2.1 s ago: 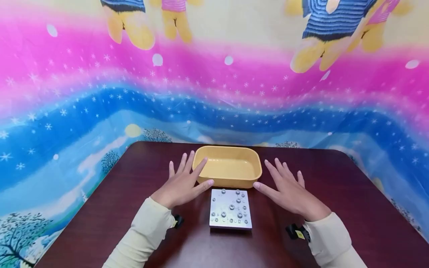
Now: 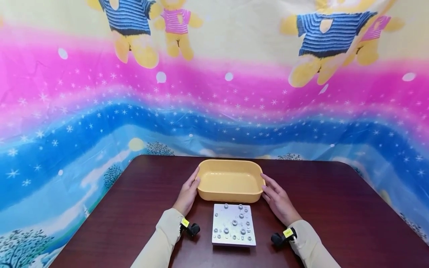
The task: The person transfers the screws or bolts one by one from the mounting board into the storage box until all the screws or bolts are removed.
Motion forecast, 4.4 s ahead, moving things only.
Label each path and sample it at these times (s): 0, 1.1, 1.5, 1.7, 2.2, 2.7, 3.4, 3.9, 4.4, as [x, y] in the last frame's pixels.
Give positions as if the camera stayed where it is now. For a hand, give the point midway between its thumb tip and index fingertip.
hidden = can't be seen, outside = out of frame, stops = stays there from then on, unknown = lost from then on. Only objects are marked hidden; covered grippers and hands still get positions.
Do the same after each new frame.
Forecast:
left hand: [201, 172] [202, 180] stops
right hand: [265, 180] [267, 182] [267, 183] [268, 184] [267, 184] [263, 189] [255, 224] stops

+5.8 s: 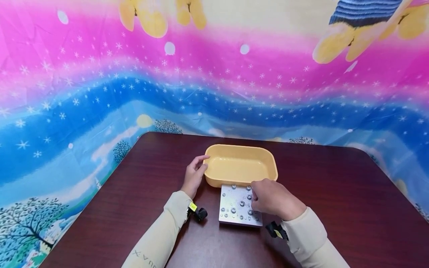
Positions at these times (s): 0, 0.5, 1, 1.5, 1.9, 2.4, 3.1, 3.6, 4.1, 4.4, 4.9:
small silver bolt: [255, 203] [254, 196] [250, 181] [246, 167] [245, 167] [247, 171] [246, 173] stops
right hand: [259, 202] [256, 197] [251, 180] [249, 166] [249, 165] [249, 167] [247, 170] [248, 170] [248, 169] [248, 168] [249, 163]

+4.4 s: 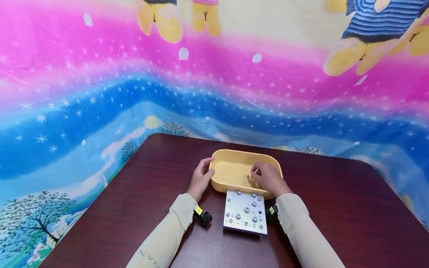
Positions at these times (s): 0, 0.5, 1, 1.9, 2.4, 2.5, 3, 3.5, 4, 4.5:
right hand: [254, 175] [255, 170] [257, 164] [263, 192] [266, 200] stops

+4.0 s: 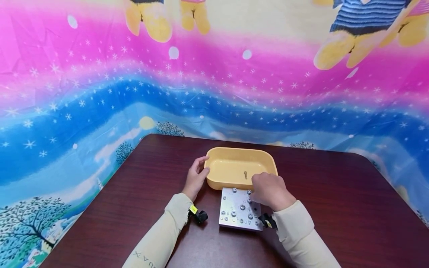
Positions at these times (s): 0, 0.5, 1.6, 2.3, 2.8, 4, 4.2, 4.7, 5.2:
small silver bolt: [254, 194] [254, 192] [253, 184] [253, 173] [252, 175] [250, 177] stops
right hand: [257, 194] [260, 194] [256, 178] [255, 168] [254, 168] [251, 172] stops

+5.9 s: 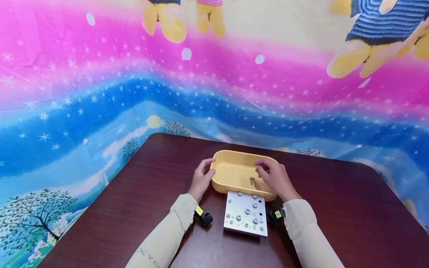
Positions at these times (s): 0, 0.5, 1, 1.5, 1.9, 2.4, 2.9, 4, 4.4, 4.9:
large silver bolt: [247, 211] [247, 211] [247, 211] [247, 211] [247, 211] [247, 211] [246, 210] [245, 207] [245, 206] [247, 198]
right hand: [258, 167] [255, 181] [253, 200] [252, 211] [251, 213] [251, 214] [250, 213] [251, 208] [251, 208] [251, 199]

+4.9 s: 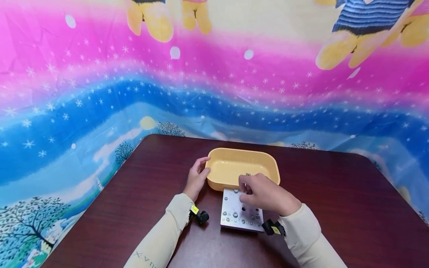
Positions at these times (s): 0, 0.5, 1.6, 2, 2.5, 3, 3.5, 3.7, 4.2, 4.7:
large silver bolt: [243, 195] [255, 176] [253, 175] stops
right hand: [246, 195] [258, 177] [257, 173] [255, 173] [255, 174] [255, 176] [253, 175] [253, 174] [252, 166] [251, 174]

